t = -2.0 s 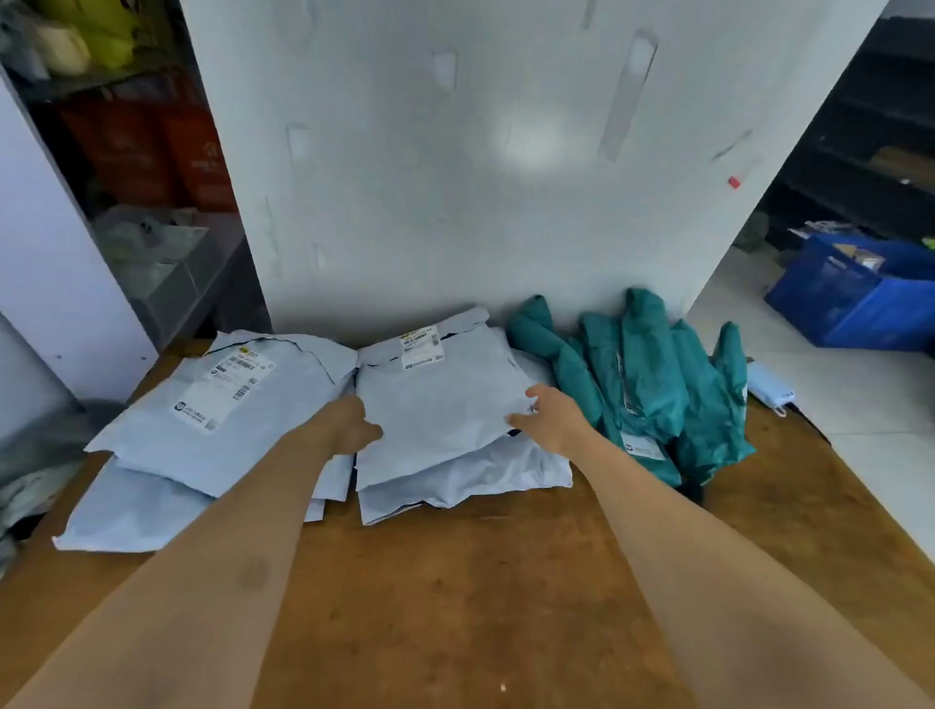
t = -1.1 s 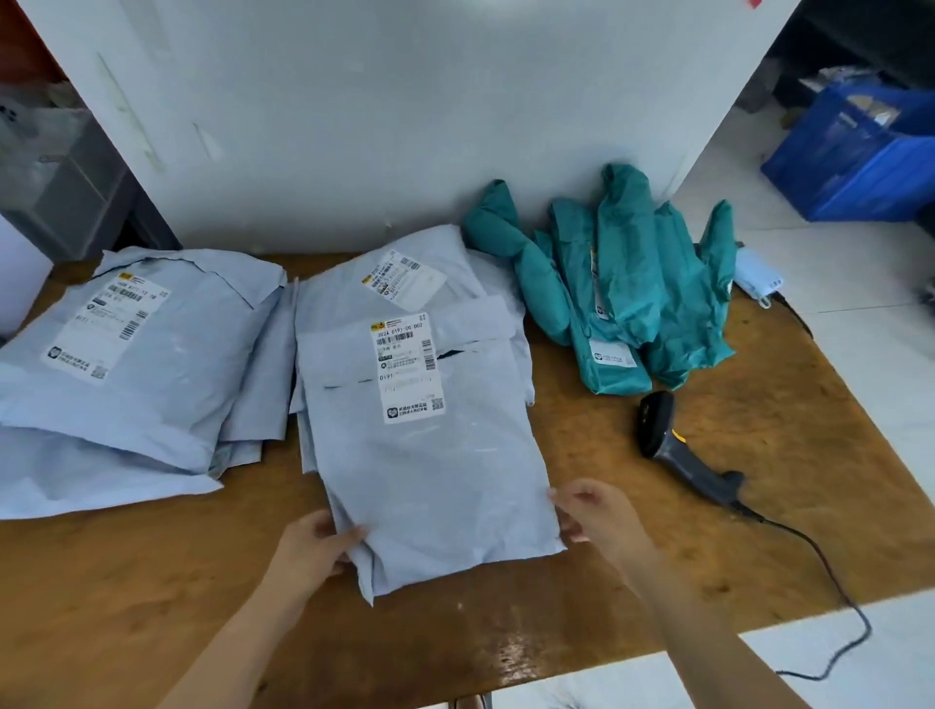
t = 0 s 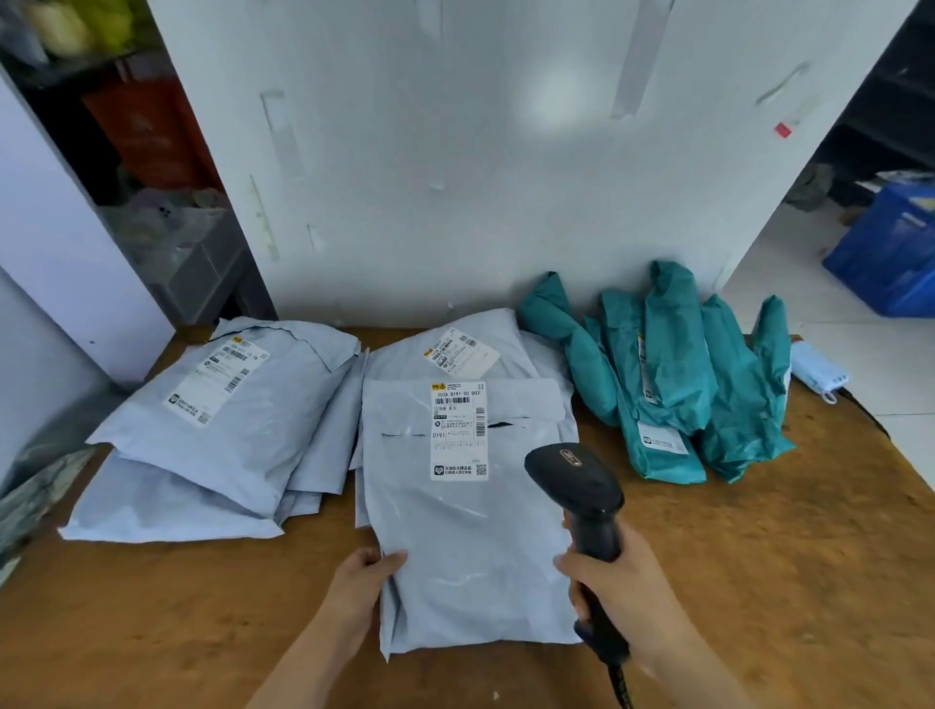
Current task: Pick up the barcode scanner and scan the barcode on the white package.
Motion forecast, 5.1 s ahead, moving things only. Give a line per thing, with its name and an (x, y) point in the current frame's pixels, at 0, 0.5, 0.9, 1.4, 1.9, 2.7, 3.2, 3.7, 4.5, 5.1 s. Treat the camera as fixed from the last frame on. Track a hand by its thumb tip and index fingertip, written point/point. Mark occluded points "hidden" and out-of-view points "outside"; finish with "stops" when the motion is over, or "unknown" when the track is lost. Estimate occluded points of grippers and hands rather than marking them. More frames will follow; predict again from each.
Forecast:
white mailer package with folded flap: (467, 512) (454, 515) (452, 514) (451, 512) (382, 521) (319, 589) (342, 555) (529, 382) hidden hidden
black barcode scanner: (590, 529) (527, 528) (513, 524) (519, 513) (606, 509) (577, 530) (592, 576) stops
left hand: (409, 556)/(402, 560) (405, 565)/(401, 573) (406, 560)/(402, 566) (413, 539)/(400, 547) (327, 523)/(322, 526) (230, 584)/(217, 591) (259, 534)/(265, 529) (437, 318)/(443, 317) unknown
right hand: (555, 565)/(561, 542) (508, 560)/(506, 532) (495, 559)/(490, 532) (497, 547)/(496, 522) (573, 530)/(585, 520) (564, 576)/(592, 526) (447, 549)/(470, 525) (608, 413)/(608, 389) unknown

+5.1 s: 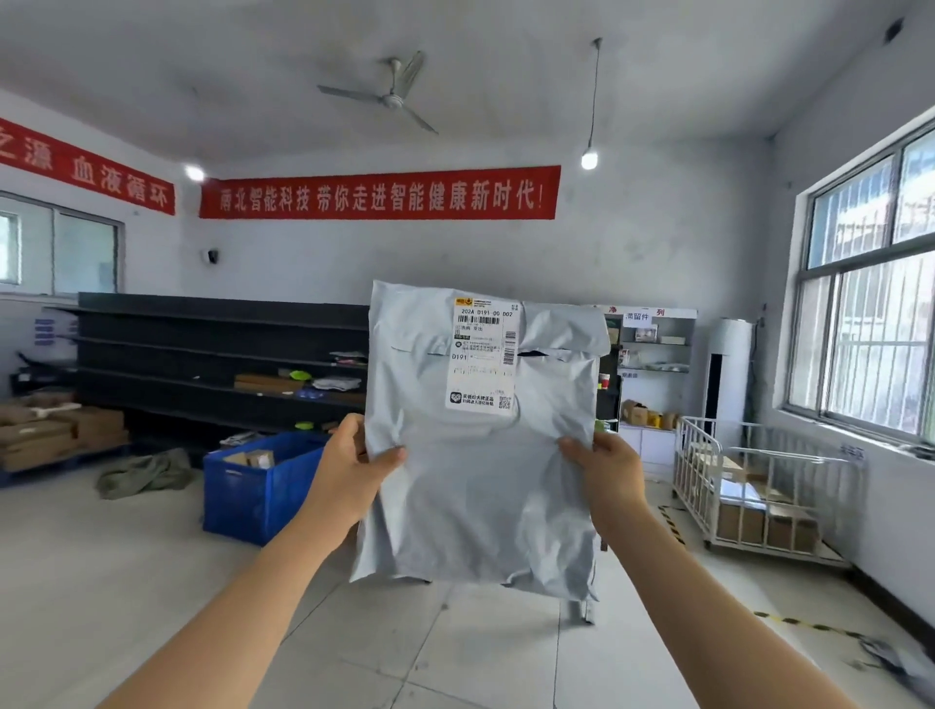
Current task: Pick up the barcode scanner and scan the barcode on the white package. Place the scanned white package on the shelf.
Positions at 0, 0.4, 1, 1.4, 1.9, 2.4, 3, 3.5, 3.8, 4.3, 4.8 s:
white mailer package with folded flap: (482, 436) (432, 394) (276, 368) (78, 351) outside outside outside outside outside hidden hidden
left hand: (406, 449)/(393, 432) (398, 401)/(385, 385) (259, 382)/(241, 368) (54, 364)/(31, 345) outside outside outside outside outside (267, 436)/(256, 445) (451, 477)/(457, 484)
right hand: (562, 439)/(572, 439) (488, 381)/(487, 381) (317, 355)/(319, 362) (144, 342)/(145, 341) outside outside outside outside outside (179, 446)/(180, 448) (375, 489)/(380, 501)

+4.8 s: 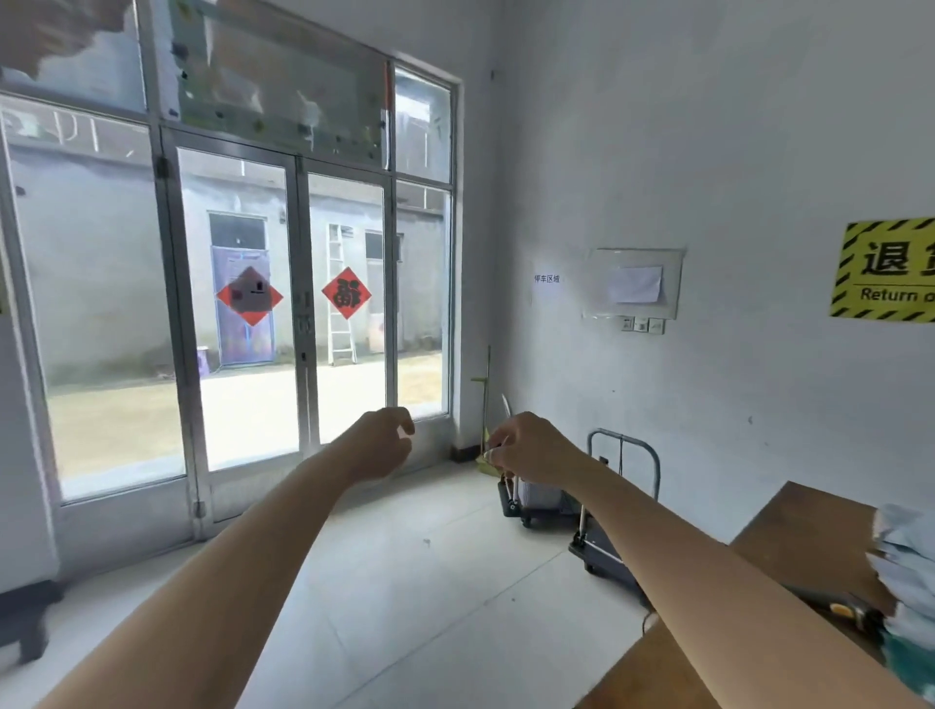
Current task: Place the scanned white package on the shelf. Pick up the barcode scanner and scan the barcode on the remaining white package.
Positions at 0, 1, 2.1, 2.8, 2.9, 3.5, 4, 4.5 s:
white mailer package with diagonal label: hidden hidden (804, 433) (928, 520) outside outside outside (924, 594)
left hand: (406, 439)/(411, 434) (538, 358)/(541, 359) (811, 425)/(809, 430) (913, 498)/(925, 504) (927, 509)/outside outside (907, 557)/(919, 571) (896, 565)/(885, 564)
right hand: (490, 452)/(488, 452) (573, 360)/(578, 361) (813, 441)/(803, 433) (929, 538)/outside outside outside (878, 597)/(889, 596) (865, 583)/(872, 595)

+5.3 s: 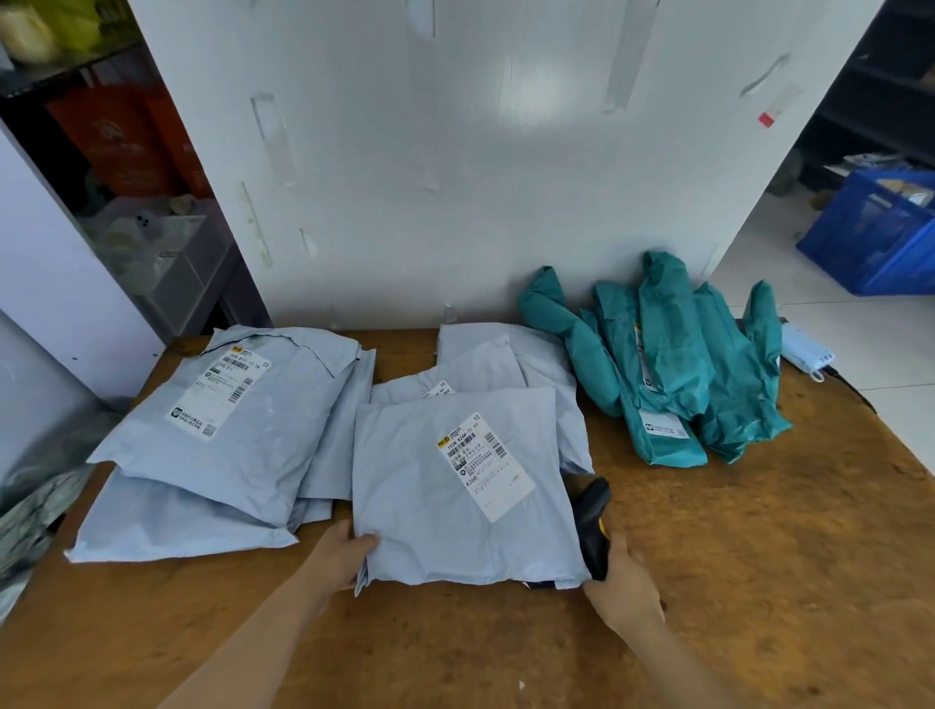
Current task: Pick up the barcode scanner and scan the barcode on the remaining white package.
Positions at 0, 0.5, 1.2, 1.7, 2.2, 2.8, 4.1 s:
black barcode scanner: (593, 534) (516, 507) (515, 505) (529, 483) (505, 480) (576, 474) (575, 498)
white mailer package with diagonal label: (465, 490) (449, 492) (449, 492) (415, 554) (312, 634) (446, 572) (446, 572)
white mailer package: (460, 374) (460, 374) (460, 374) (460, 374) (460, 374) (467, 419) (502, 506)
left hand: (378, 532)/(377, 526) (375, 529)/(374, 517) (391, 511)/(371, 516) (333, 599)/(312, 599) (207, 696)/outside (425, 484)/(401, 489) (457, 521)/(445, 514)
right hand: (585, 578)/(607, 539) (512, 551)/(513, 526) (516, 548)/(514, 528) (520, 524)/(525, 508) (497, 517)/(504, 506) (558, 508)/(565, 493) (565, 526)/(563, 507)

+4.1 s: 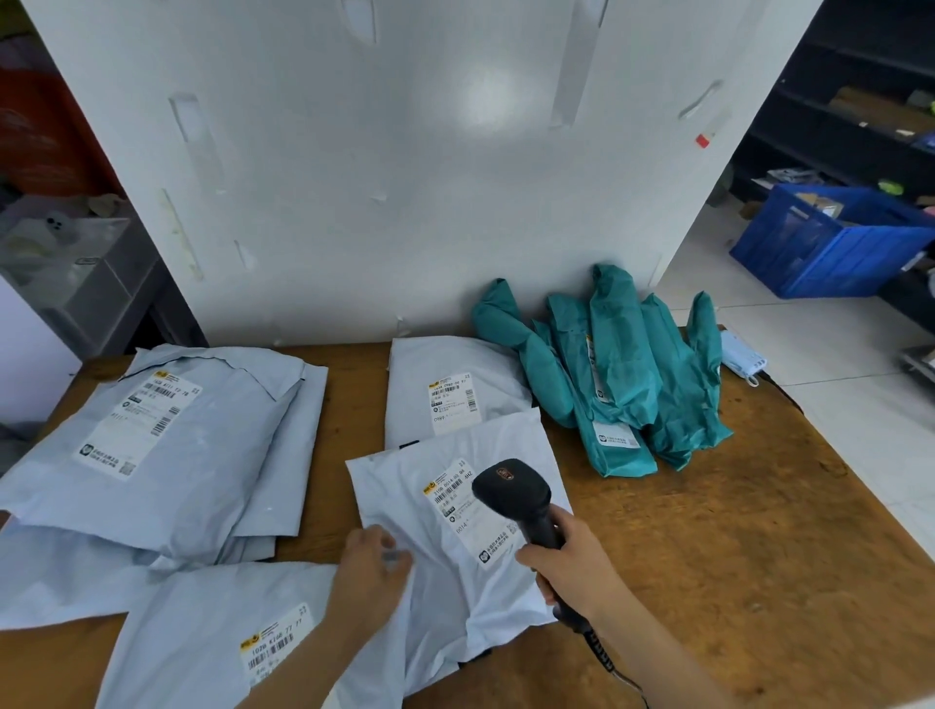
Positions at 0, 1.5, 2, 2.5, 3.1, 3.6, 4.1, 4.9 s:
black barcode scanner: (532, 523) (506, 505) (479, 506) (539, 499) (555, 497) (507, 503) (490, 497) (507, 496)
white mailer package: (456, 541) (289, 673) outside (230, 625) stops
plump white mailer package: (453, 387) (453, 387) (453, 387) (460, 415) (468, 418) (445, 479) stops
left hand: (411, 550)/(399, 544) (233, 528)/(240, 506) (144, 632)/(98, 598) (399, 472)/(390, 474) (408, 488)/(396, 489) (398, 506)/(380, 505) (391, 520)/(387, 520) (400, 513)/(403, 522)
right hand: (522, 553)/(520, 532) (491, 547)/(499, 535) (461, 542)/(471, 532) (517, 525)/(530, 518) (529, 521)/(537, 508) (487, 530)/(491, 520) (476, 528)/(478, 514) (490, 529)/(492, 515)

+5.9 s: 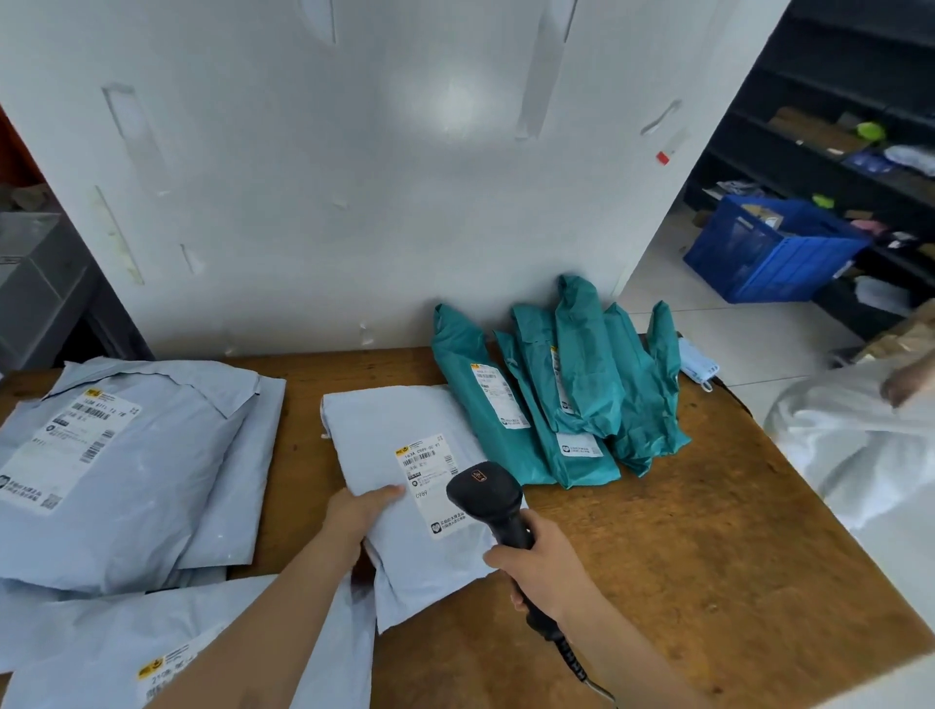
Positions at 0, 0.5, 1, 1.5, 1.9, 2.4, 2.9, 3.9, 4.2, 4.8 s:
black barcode scanner: (505, 526) (538, 501) (443, 547) (439, 586) (447, 607) (447, 607) (447, 607) (447, 607) (447, 607) hidden
white mailer package: (190, 651) (190, 651) (190, 651) (190, 651) outside outside outside outside hidden hidden
plump white mailer package: (416, 497) (351, 540) (220, 684) (227, 685) (244, 687) (278, 650) (206, 692) (16, 703) (23, 673) (23, 673)
left hand: (408, 490)/(389, 486) (320, 559)/(332, 509) outside outside outside outside outside outside outside (2, 461)/outside
right hand: (488, 556)/(495, 541) (507, 535)/(521, 536) (430, 588)/(441, 559) (433, 630)/(466, 557) outside/(282, 686) outside/(280, 685) outside outside (179, 623)/(190, 606) (168, 463)/(186, 471)

